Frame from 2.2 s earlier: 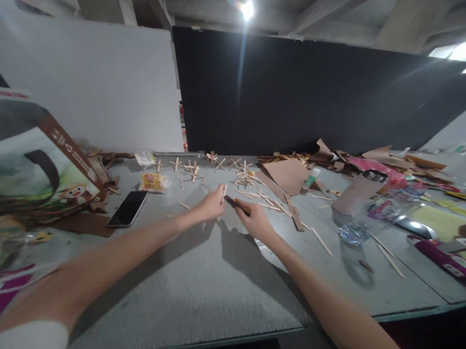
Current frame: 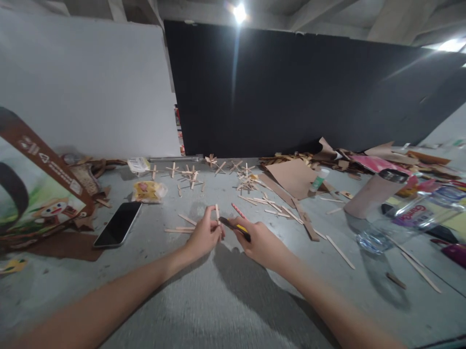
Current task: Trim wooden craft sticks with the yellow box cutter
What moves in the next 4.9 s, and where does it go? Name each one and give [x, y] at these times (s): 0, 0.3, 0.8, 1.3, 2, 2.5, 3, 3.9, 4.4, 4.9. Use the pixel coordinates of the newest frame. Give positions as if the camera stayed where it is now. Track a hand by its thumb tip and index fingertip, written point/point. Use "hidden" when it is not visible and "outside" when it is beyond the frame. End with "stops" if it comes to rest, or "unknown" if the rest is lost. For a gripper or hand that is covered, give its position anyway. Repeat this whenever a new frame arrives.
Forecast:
yellow and black box cutter: [236, 228] [229, 228] [232, 226] [239, 220] [233, 227] [215, 248] [220, 241] [232, 225] [234, 228] [234, 230]
wooden craft stick: [218, 216] [214, 213] [215, 214] [223, 204] [213, 210] [189, 230] [197, 224] [213, 213] stops
left hand: [224, 227]/[220, 211] [222, 223]/[216, 208] [219, 223]/[216, 209] [225, 214]/[226, 201] [218, 221]/[219, 212] [200, 242]/[197, 229] [206, 235]/[204, 222] [221, 221]/[217, 211] [223, 223]/[218, 214] [223, 224]/[218, 215]
right hand: [237, 234]/[226, 228] [232, 235]/[221, 225] [233, 231]/[222, 224] [239, 224]/[231, 214] [232, 231]/[224, 223] [216, 254]/[204, 243] [220, 246]/[209, 236] [232, 228]/[222, 222] [232, 231]/[223, 225] [232, 233]/[223, 225]

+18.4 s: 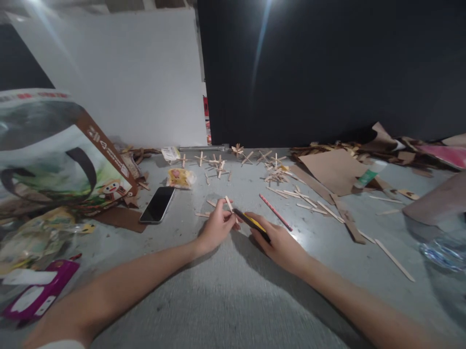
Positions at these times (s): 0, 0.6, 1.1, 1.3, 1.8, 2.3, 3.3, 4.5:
yellow and black box cutter: [253, 224] [254, 224] [252, 228] [252, 228] [255, 231] [252, 231] [251, 229] [273, 207]
left hand: [240, 213]/[234, 205] [242, 219]/[238, 205] [244, 219]/[238, 205] [242, 222]/[238, 206] [245, 223]/[240, 207] [245, 222]/[238, 206] [242, 218]/[239, 197] [244, 216]/[239, 210]
right hand: [253, 231]/[242, 216] [255, 229]/[242, 219] [253, 233]/[241, 219] [254, 233]/[241, 221] [256, 236]/[242, 223] [256, 237]/[241, 222] [260, 244]/[247, 220] [265, 213]/[264, 212]

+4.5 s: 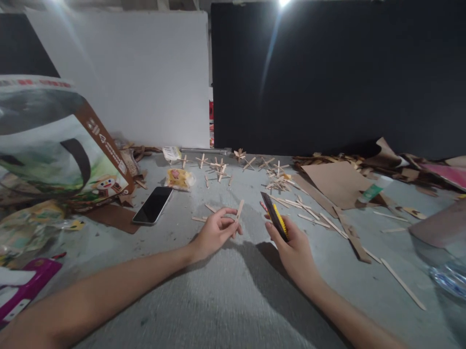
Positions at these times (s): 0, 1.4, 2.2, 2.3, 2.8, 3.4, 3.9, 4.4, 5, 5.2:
yellow and black box cutter: [275, 216] [270, 232] [257, 234] [257, 234] [260, 240] [261, 238] [275, 214] [274, 219] [266, 247] [268, 248]
wooden craft stick: [238, 216] [251, 231] [257, 254] [258, 255] [253, 248] [257, 247] [253, 237] [249, 245] stops
left hand: [245, 223]/[239, 216] [243, 226]/[242, 230] [246, 240]/[244, 246] [246, 241]/[245, 246] [251, 244]/[248, 250] [254, 246]/[247, 249] [244, 234]/[244, 242] [242, 235]/[245, 240] [240, 235]/[238, 238] [241, 235]/[236, 242]
right hand: [267, 222]/[265, 221] [266, 225]/[262, 240] [249, 245]/[257, 252] [250, 246]/[255, 251] [252, 246]/[256, 255] [252, 242]/[261, 252] [267, 218]/[263, 220] [267, 220]/[265, 219] [271, 248]/[251, 241] [273, 250]/[253, 242]

